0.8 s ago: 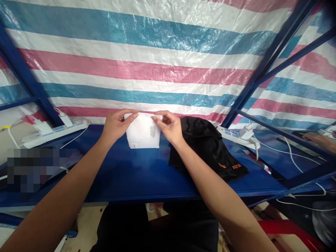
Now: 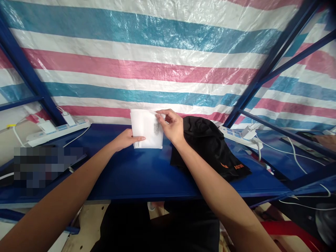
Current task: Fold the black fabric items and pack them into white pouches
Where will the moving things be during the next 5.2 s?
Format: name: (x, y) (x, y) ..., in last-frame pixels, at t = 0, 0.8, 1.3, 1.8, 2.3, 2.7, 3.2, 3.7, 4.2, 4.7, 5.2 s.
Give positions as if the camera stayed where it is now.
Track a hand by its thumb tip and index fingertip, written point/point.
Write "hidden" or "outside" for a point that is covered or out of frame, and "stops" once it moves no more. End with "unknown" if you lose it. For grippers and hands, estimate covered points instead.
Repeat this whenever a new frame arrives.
stack of white pouches: (147, 129) (148, 123) (147, 123) (148, 122) (145, 126) (143, 128) (135, 127) (137, 126) (133, 129) (132, 131) (127, 130)
left hand: (145, 139)/(145, 135) (145, 133)/(146, 131) (145, 134)/(146, 130) (146, 134)/(146, 128) (146, 131)/(146, 126) (150, 130)/(150, 124) (139, 125)/(138, 124) (143, 125)/(142, 123) (140, 122)/(143, 124) (130, 121)/(137, 119) (128, 123)/(128, 117)
right hand: (158, 115)/(156, 113) (152, 127)/(154, 125) (152, 127)/(154, 125) (153, 127)/(157, 119) (158, 129)/(158, 126) (153, 132)/(148, 122) (142, 135)/(141, 125) (146, 136)/(141, 127) (143, 139)/(132, 132) (142, 139)/(131, 133) (140, 141)/(130, 134)

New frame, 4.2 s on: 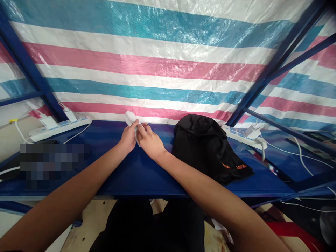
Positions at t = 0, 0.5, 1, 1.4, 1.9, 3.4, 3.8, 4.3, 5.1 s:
stack of white pouches: (134, 126) (132, 128) (127, 127) (128, 127) (135, 127) (137, 130) (135, 136) (135, 137) (134, 138)
left hand: (140, 119)/(144, 121) (130, 118)/(138, 116) (128, 120)/(129, 114) (127, 118)/(132, 116) (135, 116)/(136, 112) (139, 115)/(138, 118) (125, 106)/(126, 118) (125, 107)/(124, 124) (125, 107)/(127, 122)
right hand: (143, 136)/(133, 129) (142, 137)/(131, 130) (140, 138)/(131, 132) (134, 144)/(127, 134) (132, 139)/(134, 137) (131, 140)/(135, 144) (129, 143)/(138, 148) (127, 143)/(140, 149) (127, 141)/(136, 151)

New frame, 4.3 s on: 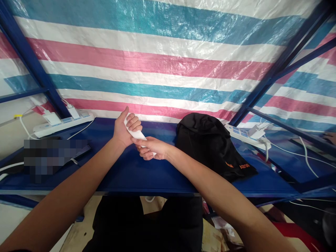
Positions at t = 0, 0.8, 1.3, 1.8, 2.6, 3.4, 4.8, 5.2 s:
stack of white pouches: (138, 134) (137, 136) (144, 131) (146, 130) (140, 135) (139, 135) (138, 138) (142, 139)
left hand: (128, 105)/(127, 121) (128, 104)/(130, 120) (128, 111)/(147, 119) (142, 122)/(148, 122) (133, 123)/(133, 114) (133, 125)/(131, 117) (134, 125)/(125, 115) (143, 155)/(135, 129)
right hand: (129, 140)/(143, 146) (130, 138)/(139, 149) (155, 120)/(136, 133) (159, 118)/(138, 128) (146, 125)/(155, 119) (144, 130)/(143, 126) (149, 131)/(151, 126) (153, 134)/(150, 131)

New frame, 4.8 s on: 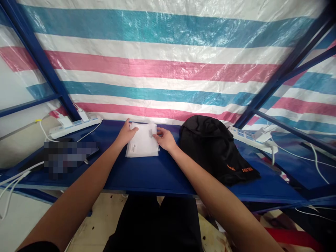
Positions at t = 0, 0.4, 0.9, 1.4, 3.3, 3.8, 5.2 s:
stack of white pouches: (142, 140) (146, 141) (144, 140) (142, 140) (112, 132) stops
black fabric hood with orange logo: (213, 148) (213, 148) (213, 148) (213, 148) (213, 148) (209, 148) (153, 150)
left hand: (139, 128)/(130, 118) (147, 156)/(140, 132) (142, 155)/(142, 146) (133, 154)/(139, 149) (130, 130)/(139, 124) (143, 127)/(147, 127) (159, 146)/(162, 145)
right hand: (153, 134)/(155, 128) (156, 137)/(154, 134) (153, 159)/(150, 141) (155, 153)/(151, 143) unknown

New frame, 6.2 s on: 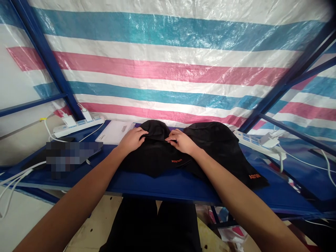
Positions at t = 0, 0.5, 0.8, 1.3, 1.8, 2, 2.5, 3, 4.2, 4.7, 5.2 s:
black fabric hood with orange logo: (155, 149) (154, 154) (153, 151) (161, 150) (145, 152) (144, 153) (148, 159) (152, 170) (159, 139) stops
left hand: (144, 137)/(149, 134) (150, 144)/(152, 144) (188, 170)/(191, 159) (190, 162)/(191, 161) (128, 159)/(134, 154) (137, 158)/(145, 152) (152, 202)/(162, 169) (151, 180)/(152, 177) (159, 139)/(162, 136) (159, 142)/(163, 133) (160, 145)/(161, 129)
right hand: (170, 141)/(164, 141) (170, 139)/(169, 140) (169, 139)/(171, 134) (178, 133)/(179, 123) (139, 130)/(142, 131) (144, 129)/(143, 131) (152, 132)/(150, 127) (164, 121)/(165, 118) (150, 136)/(146, 129) (156, 150)/(153, 127) (158, 152)/(155, 126)

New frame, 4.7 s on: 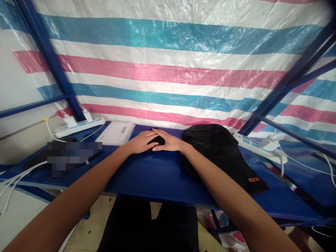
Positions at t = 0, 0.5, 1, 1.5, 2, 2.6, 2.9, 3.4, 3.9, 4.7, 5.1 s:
black fabric hood with orange logo: (156, 141) (156, 140) (155, 139) (157, 132) (156, 136) (156, 132) (157, 132) (158, 140) (157, 144) (153, 146) (155, 158)
left hand: (157, 143)/(161, 135) (158, 146)/(159, 130) (154, 149)/(158, 133) (156, 138)/(153, 128) (156, 137)/(155, 129) (154, 135)/(152, 126) (156, 133)/(152, 126) (155, 133)/(157, 135) (156, 135)/(156, 131) (152, 134)/(150, 132) (160, 143)/(160, 135)
right hand: (153, 151)/(151, 128) (156, 153)/(154, 128) (156, 150)/(153, 132) (159, 138)/(159, 132) (159, 136)/(158, 131) (165, 129)/(158, 127) (159, 135)/(159, 127) (165, 126)/(164, 127) (161, 134)/(161, 129) (153, 155)/(148, 142) (170, 120)/(167, 127)

